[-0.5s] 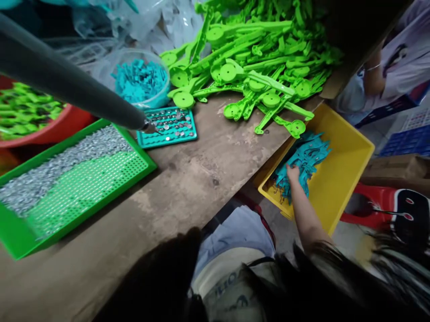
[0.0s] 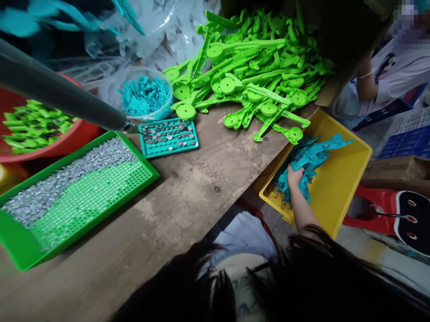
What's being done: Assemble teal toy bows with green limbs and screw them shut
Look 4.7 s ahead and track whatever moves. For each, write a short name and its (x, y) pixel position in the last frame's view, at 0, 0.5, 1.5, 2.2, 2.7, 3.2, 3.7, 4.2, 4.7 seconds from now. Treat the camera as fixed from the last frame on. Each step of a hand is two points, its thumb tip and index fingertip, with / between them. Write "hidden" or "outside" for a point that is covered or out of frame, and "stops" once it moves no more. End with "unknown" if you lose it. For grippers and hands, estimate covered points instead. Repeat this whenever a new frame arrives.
teal bow half shell: (309, 158) (386, 152) (87, 286) (161, 246) (147, 241) (114, 270) (135, 257) (117, 274) (117, 274)
thin red wires with LEDs: hidden hidden hidden hidden (157, 216) (142, 269) (178, 259) (188, 263) (97, 271)
right hand: (292, 164)/(296, 164) (290, 185)/(311, 179) outside/(38, 287) (152, 253)/(159, 244) (148, 247)/(134, 215) (155, 302)/(163, 272) (164, 265)/(179, 240) (171, 254)/(179, 221) (143, 245)/(158, 229)

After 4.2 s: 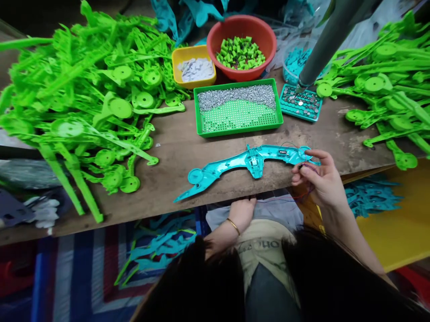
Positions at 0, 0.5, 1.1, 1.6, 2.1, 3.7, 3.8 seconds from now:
teal bow half shell: (254, 160) (254, 160) (274, 144) (245, 151) stops
thin red wires with LEDs: (300, 183) (257, 149) (242, 142) (245, 152) (227, 161) (216, 158) (267, 156)
left hand: (254, 205)/(255, 201) (228, 157)/(231, 161) (231, 146)/(237, 148) (241, 158)/(241, 157) (236, 180)/(232, 160) (211, 163)/(212, 161) (247, 168)/(251, 160)
right hand: (301, 169)/(304, 155) (293, 152)/(292, 150) (287, 135)/(290, 124) (248, 166)/(245, 165) (236, 163)/(234, 164) unknown

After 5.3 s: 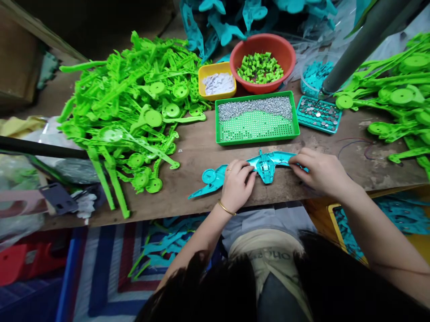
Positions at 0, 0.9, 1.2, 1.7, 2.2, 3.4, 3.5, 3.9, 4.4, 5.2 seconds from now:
thin red wires with LEDs: (272, 165) (272, 169) (273, 180) (272, 167) (270, 167) (270, 166) (269, 166) (270, 165) (266, 167) (257, 165)
left hand: (256, 172)/(257, 170) (271, 167)/(269, 165) (274, 185)/(271, 192) (256, 175)/(258, 172) (257, 175)/(260, 174) (259, 175)/(258, 171) (259, 175)/(258, 172) (259, 175)/(259, 171) (261, 173)/(257, 170) (247, 168)/(246, 171)
right hand: (292, 165)/(292, 164) (279, 178)/(273, 178) (275, 178)/(273, 180) (292, 164)/(288, 163) (284, 164)/(284, 169) (280, 162)/(280, 165) (278, 162)/(279, 166) (278, 157)/(279, 160) (273, 165)/(274, 169) (267, 163)/(270, 165)

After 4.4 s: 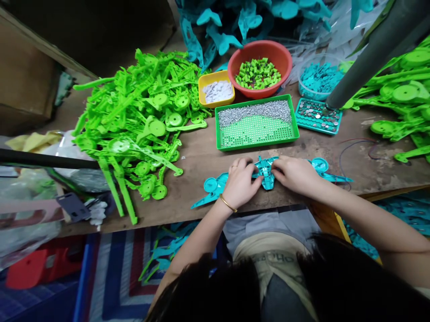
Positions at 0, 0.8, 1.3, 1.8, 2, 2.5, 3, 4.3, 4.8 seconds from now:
thin red wires with LEDs: (267, 171) (258, 170) (257, 169) (258, 168) (257, 168) (256, 166) (256, 164) (255, 162) (236, 161)
left hand: (262, 177)/(259, 174) (248, 172)/(247, 175) (242, 169)/(243, 173) (242, 169)/(243, 174) (241, 169)/(242, 173) (240, 166)/(241, 171) (240, 166)/(241, 171) (245, 166)/(246, 168) (218, 157)/(219, 161)
right hand: (274, 169)/(275, 172) (268, 166)/(272, 168) (275, 175)/(270, 170) (273, 172)/(272, 174) (274, 173)/(274, 174) (277, 175)/(274, 173) (278, 175)/(272, 172) (285, 170)/(279, 162) (286, 170)/(280, 163)

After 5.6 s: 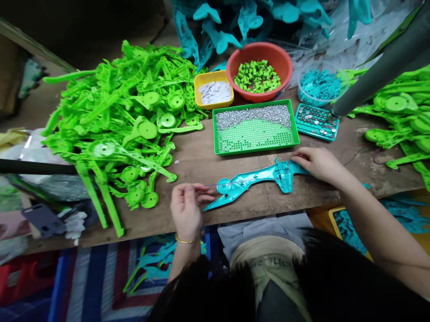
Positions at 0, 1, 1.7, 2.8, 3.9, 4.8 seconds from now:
teal bow half shell: (283, 174) (280, 176) (280, 172) (292, 172) stops
thin red wires with LEDs: (215, 188) (201, 204) (255, 186) (259, 175) (232, 189) (210, 189)
green plastic bow limb: hidden hidden (132, 175) (202, 186) (213, 194) (213, 196)
left hand: (191, 184)/(192, 187) (176, 210)/(178, 211) (149, 179)/(122, 167) (238, 185)/(234, 169) (228, 197)/(225, 191) (196, 193)/(200, 192)
right hand: (292, 157)/(293, 160) (258, 203)/(239, 183) (252, 168)/(251, 166) (263, 177)/(264, 172) (239, 189)/(239, 186) (218, 191)/(220, 192)

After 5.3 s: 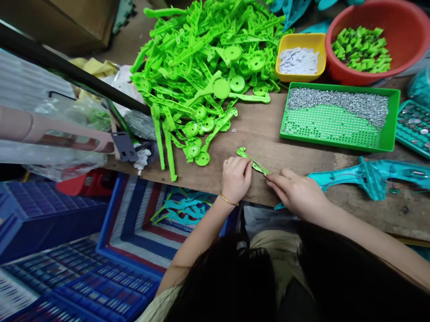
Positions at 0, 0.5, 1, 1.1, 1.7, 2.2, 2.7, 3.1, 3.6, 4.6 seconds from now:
thin red wires with LEDs: (261, 172) (268, 172) (271, 169) (270, 168) (269, 172) (272, 175) (272, 176) (272, 176) (271, 176) (288, 182)
green plastic bow limb: (263, 171) (267, 170) (270, 174) (270, 173) (269, 173) (271, 177) (270, 178) (270, 177) (269, 177) (274, 177)
left hand: (251, 163)/(252, 164) (258, 173)/(258, 162) (262, 170)/(269, 165) (262, 169)/(268, 165) (260, 168)/(264, 163) (266, 169)/(265, 166) (266, 172)/(264, 171) (266, 171)/(264, 170) (265, 170)/(263, 170) (273, 191)/(282, 185)
right hand: (270, 184)/(267, 179) (277, 185)/(271, 178) (281, 172)/(272, 169) (278, 170)/(272, 168) (277, 174)/(278, 178) (280, 177)/(280, 179) (281, 178)/(279, 180) (279, 176)/(280, 177) (276, 181)/(280, 179) (299, 184)/(299, 185)

